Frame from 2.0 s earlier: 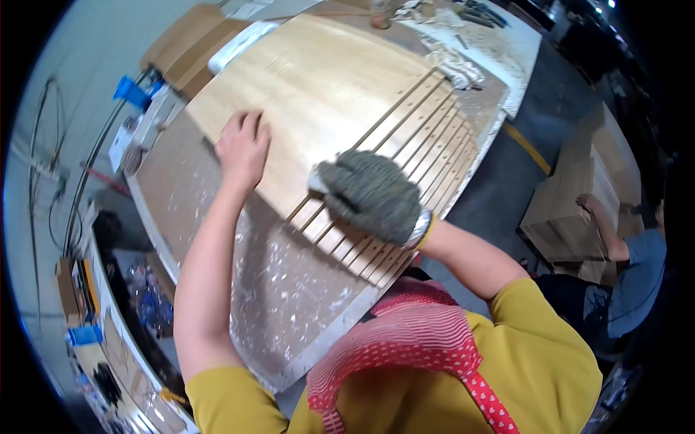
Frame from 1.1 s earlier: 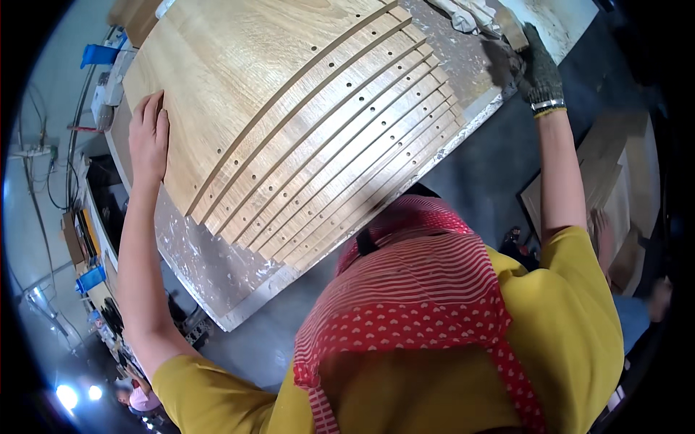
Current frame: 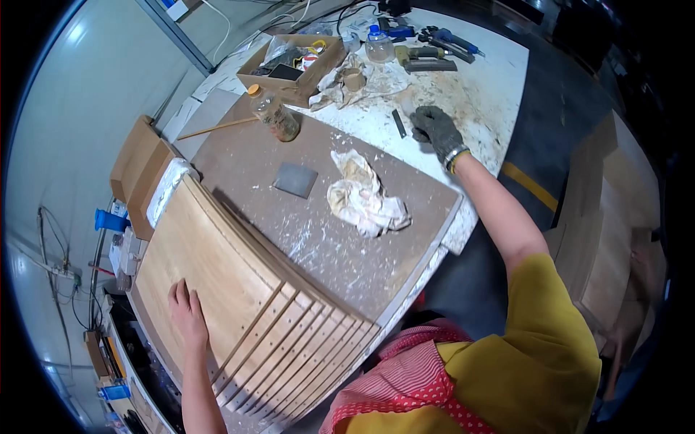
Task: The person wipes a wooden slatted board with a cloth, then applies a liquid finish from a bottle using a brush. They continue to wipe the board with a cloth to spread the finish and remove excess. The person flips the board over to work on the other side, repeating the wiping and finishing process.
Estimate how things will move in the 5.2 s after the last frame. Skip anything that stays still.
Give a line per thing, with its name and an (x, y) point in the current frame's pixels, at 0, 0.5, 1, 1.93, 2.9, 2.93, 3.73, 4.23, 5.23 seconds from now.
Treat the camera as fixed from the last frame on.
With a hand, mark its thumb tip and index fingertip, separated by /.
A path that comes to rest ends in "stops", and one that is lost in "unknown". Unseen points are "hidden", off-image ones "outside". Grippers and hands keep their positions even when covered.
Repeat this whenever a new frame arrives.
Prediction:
small sanding block: (415, 117) (380, 99) (350, 85) (350, 85) (350, 85) (350, 85) hidden hidden hidden
stained white cloth: (362, 199) (362, 199) (343, 204) (201, 331) (209, 417) (212, 404) (210, 423) (274, 358) (227, 413)
left hand: (191, 293)/(182, 281) (194, 290)/(185, 275) (196, 294)/(185, 280) (181, 332)/(171, 314) (188, 323)/(179, 303) (187, 323)/(178, 303) (188, 318)/(178, 299) (182, 325)/(173, 306) (185, 320)/(175, 300)
right hand: (411, 116)/(412, 117) (398, 78)/(396, 73) (361, 226)/(344, 199) (227, 350)/(220, 336) (207, 416)/(201, 402) (211, 404)/(207, 389) (229, 420)/(217, 412) (280, 346)/(270, 343) (245, 417)/(235, 411)

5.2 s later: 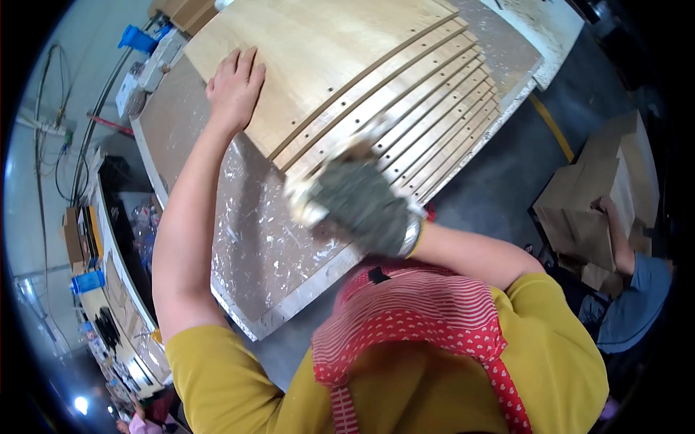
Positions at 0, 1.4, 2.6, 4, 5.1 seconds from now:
stained white cloth: (313, 190) (485, 79) (338, 221) (457, 121) (346, 234)
left hand: (261, 68)/(251, 49) (245, 75)/(240, 54) (255, 65)/(246, 45) (243, 71)/(238, 52) (257, 60)/(250, 39)
right hand: (332, 209)/(320, 196) (490, 91)/(481, 74) (361, 227)/(352, 212) (477, 128)/(478, 111) (358, 260)/(353, 248)

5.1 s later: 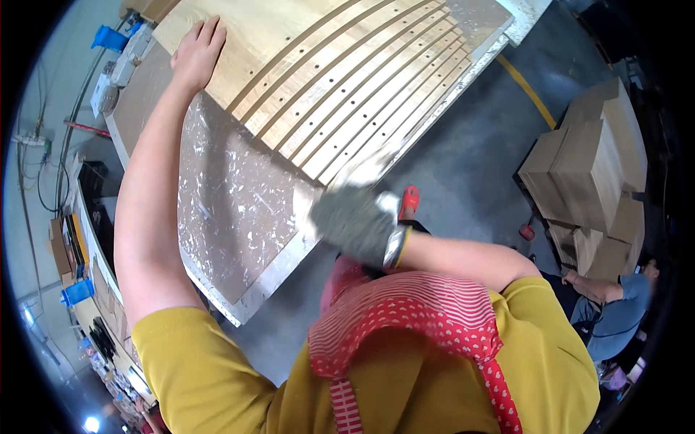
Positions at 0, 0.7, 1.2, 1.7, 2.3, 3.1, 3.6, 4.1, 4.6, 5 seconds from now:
stained white cloth: (320, 195) (353, 164) (365, 159) (377, 163) (349, 188) (466, 83) (455, 84) (483, 80) (463, 78) (401, 147)
left hand: (221, 32)/(214, 15) (220, 32)/(213, 14) (223, 28)/(217, 10) (216, 30)/(211, 13) (220, 35)/(215, 20) (207, 40)/(203, 25) (201, 44)/(199, 28) (199, 47)/(196, 29) (213, 39)/(202, 25) (224, 28)/(210, 18)
right hand: (335, 223)/(329, 210) (370, 183)/(358, 163) (377, 174)/(368, 153) (390, 181)/(381, 158) (378, 202)/(360, 183) (476, 83)/(471, 68) (472, 86)/(464, 70) (490, 68)/(485, 54) (477, 79)/(468, 63) (394, 188)/(379, 167)

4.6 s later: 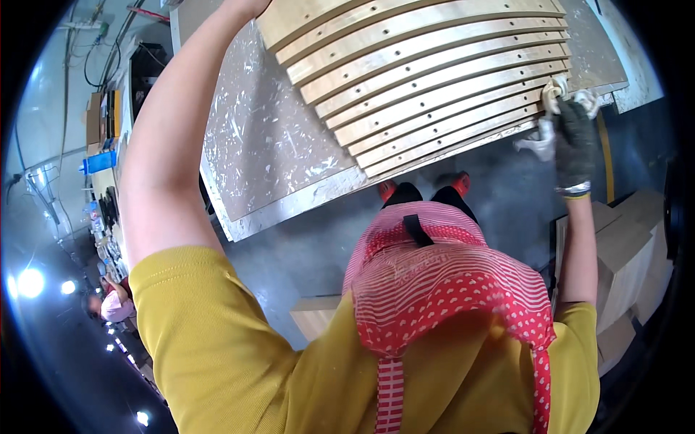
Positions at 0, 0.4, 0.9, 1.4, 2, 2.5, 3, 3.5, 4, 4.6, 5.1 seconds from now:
stained white cloth: (552, 111) (455, 144) (401, 178) (551, 220) (581, 44) (561, 19) stops
right hand: (564, 121)/(563, 101) (426, 184)/(420, 157) (393, 198)/(392, 169) (573, 207)/(578, 195) unknown

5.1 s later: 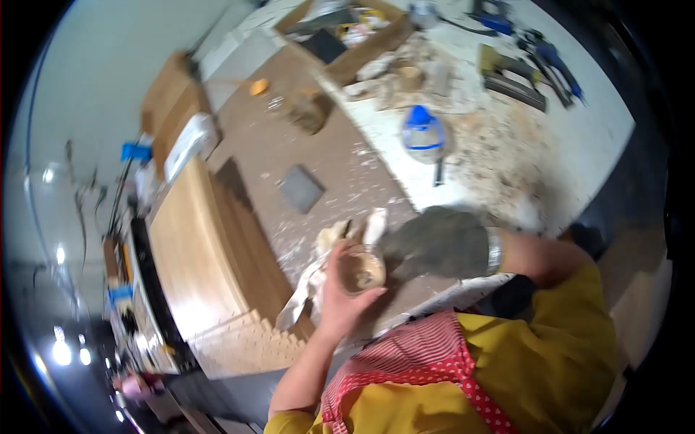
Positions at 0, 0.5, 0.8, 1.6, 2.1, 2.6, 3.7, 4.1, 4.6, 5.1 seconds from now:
clear cup of wood putty: (361, 270) (218, 309) (186, 293) (188, 291) (183, 284) (182, 282) (187, 273) (187, 312) (213, 363) (228, 374)
thin metal scraper blade: (439, 171) (449, 160) (454, 154) (444, 169) (464, 248) (467, 266) (348, 376) (307, 383) (225, 389) (223, 383)
left hand: (385, 291)/(340, 239) (234, 315)/(198, 285) (198, 298)/(170, 280) (189, 291)/(174, 275) (179, 285)/(169, 271) (173, 282)/(171, 269) (194, 277)/(172, 254) (195, 321)/(172, 295) (222, 373)/(207, 353) (234, 384)/(224, 364)
right hand: (413, 258)/(397, 248) (452, 162)/(458, 154) (467, 164)/(470, 165) (462, 178)/(465, 175) (489, 266)/(479, 237) (483, 288)/(482, 273) (350, 385)/(347, 376) (319, 393)/(318, 390) (233, 398)/(230, 387) (230, 394)/(229, 385)

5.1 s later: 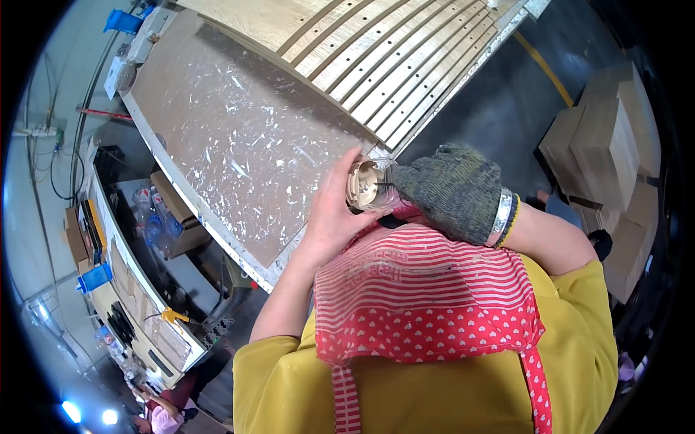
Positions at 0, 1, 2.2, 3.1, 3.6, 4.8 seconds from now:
clear cup of wood putty: (368, 183) (369, 181) (357, 187) (361, 188) (370, 193) (369, 209)
thin metal scraper blade: (386, 183) (405, 164) (407, 163) (408, 163) (384, 182) (381, 178)
left hand: (385, 212)/(358, 151) (383, 211)/(363, 155) (369, 209)/(347, 163) (373, 211)/(350, 165) (382, 218)/(364, 167) (353, 200)/(375, 186)
right hand: (408, 213)/(398, 184) (432, 178)/(424, 177) (423, 177)/(421, 156) (425, 181)/(420, 158) (412, 208)/(397, 179) (412, 177)/(392, 164)

